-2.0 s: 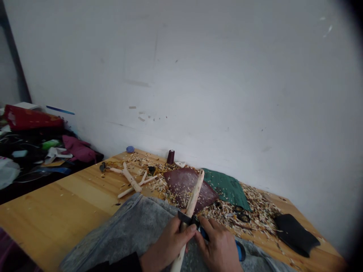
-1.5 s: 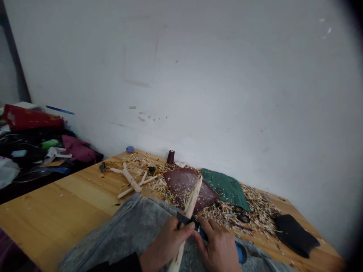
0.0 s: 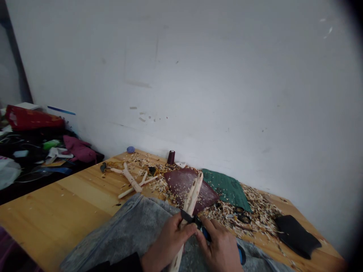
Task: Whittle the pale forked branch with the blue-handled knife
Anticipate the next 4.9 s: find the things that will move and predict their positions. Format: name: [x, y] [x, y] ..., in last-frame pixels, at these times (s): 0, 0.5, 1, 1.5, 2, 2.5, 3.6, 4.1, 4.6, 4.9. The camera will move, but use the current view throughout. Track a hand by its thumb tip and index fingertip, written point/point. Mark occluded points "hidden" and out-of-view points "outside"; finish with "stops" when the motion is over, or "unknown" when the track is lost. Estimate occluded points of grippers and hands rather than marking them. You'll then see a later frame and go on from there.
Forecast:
blue-handled knife: [204, 230] [203, 231] [203, 231] [204, 231] [203, 231] [203, 231] [203, 232] [203, 232] [218, 216] [210, 221]
left hand: [194, 225]/[192, 228] [194, 224]/[193, 219] [194, 224]/[193, 218] [194, 224]/[192, 225] [194, 225]/[192, 222] [194, 225]/[191, 226] [195, 225]/[192, 224] [195, 223]/[193, 227] [191, 218]/[188, 230] [187, 216]/[188, 225]
right hand: [197, 230]/[199, 219] [195, 231]/[198, 220] [196, 231]/[198, 221] [195, 231]/[198, 221] [195, 232]/[197, 223] [195, 231]/[198, 222] [194, 231]/[196, 221] [194, 231]/[197, 221] [215, 216]/[216, 209] [206, 222]/[205, 214]

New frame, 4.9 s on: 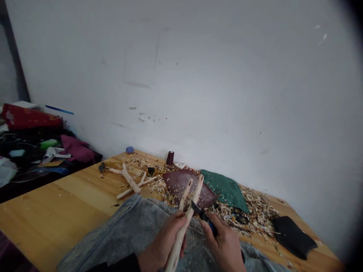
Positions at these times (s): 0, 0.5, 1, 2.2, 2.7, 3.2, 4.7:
blue-handled knife: [209, 222] [202, 230] [203, 231] [202, 229] [208, 226] [203, 231] [209, 223]
left hand: [186, 216]/[187, 226] [192, 227]/[191, 224] [196, 228]/[193, 228] [193, 223]/[188, 232] [186, 222]/[188, 227] [191, 226]/[190, 227] [192, 225]/[183, 237]
right hand: [205, 223]/[204, 215] [195, 230]/[196, 219] [196, 231]/[197, 220] [198, 225]/[201, 216] [201, 225]/[201, 216] [195, 230]/[196, 222] [201, 222]/[202, 217]

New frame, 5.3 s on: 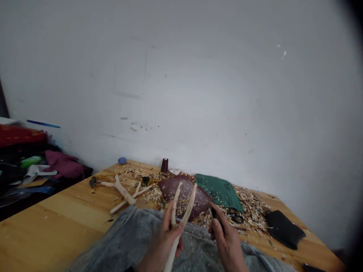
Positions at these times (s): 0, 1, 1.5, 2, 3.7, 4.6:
pale forked branch: [180, 228] [177, 234] [177, 235] [177, 236] stops
blue-handled knife: [215, 215] [196, 237] [197, 236] [197, 234] [197, 234] [210, 223]
left hand: [183, 221]/[173, 204] [189, 230]/[182, 220] [188, 229]/[183, 223] [190, 229]/[185, 229] [180, 224]/[183, 238] [180, 228]/[180, 227]
right hand: [213, 219]/[207, 206] [190, 237]/[189, 230] [191, 235]/[189, 224] [189, 235]/[189, 227] [189, 234]/[190, 224] [206, 220]/[206, 213]

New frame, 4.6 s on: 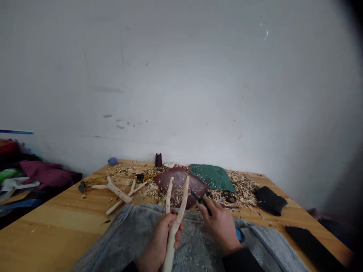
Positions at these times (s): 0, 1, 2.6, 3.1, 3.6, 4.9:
blue-handled knife: [206, 207] [193, 219] [195, 218] [193, 220] [193, 221] [196, 219]
left hand: [177, 217]/[178, 216] [178, 211]/[181, 226] [176, 212]/[179, 220] [175, 212]/[181, 225] [176, 214]/[181, 226] [178, 218]/[178, 216]
right hand: [202, 205]/[202, 199] [186, 220]/[186, 212] [189, 217]/[189, 210] [187, 222]/[186, 213] [187, 220]/[186, 212] [190, 219]/[189, 210]

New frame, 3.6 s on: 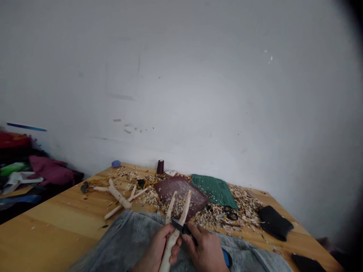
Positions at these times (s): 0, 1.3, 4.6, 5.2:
blue-handled knife: [192, 236] [195, 234] [203, 227] [200, 234]
left hand: [175, 226]/[180, 240] [177, 231]/[177, 229] [183, 236]/[183, 220] [185, 239]/[182, 221]
right hand: [186, 234]/[186, 225] [190, 234]/[188, 223] [205, 234]/[200, 221] [196, 237]/[193, 228]

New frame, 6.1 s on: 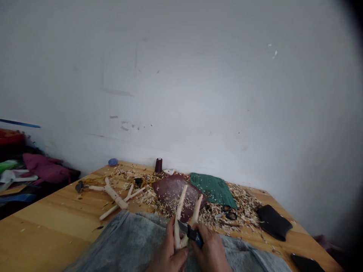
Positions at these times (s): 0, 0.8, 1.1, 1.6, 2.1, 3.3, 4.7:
pale forked branch: [180, 243] [179, 236] [175, 236] [174, 237] [173, 239] stops
left hand: [189, 248]/[175, 217] [187, 238]/[181, 219] [186, 238]/[185, 231] [184, 238]/[183, 231] [190, 244]/[185, 232] [192, 242]/[189, 239] [186, 240]/[186, 235]
right hand: [197, 243]/[191, 234] [192, 234]/[192, 230] [187, 239]/[191, 235] [184, 239]/[190, 240] [185, 237]/[190, 240] [186, 238]/[189, 239] [187, 240]/[188, 241]

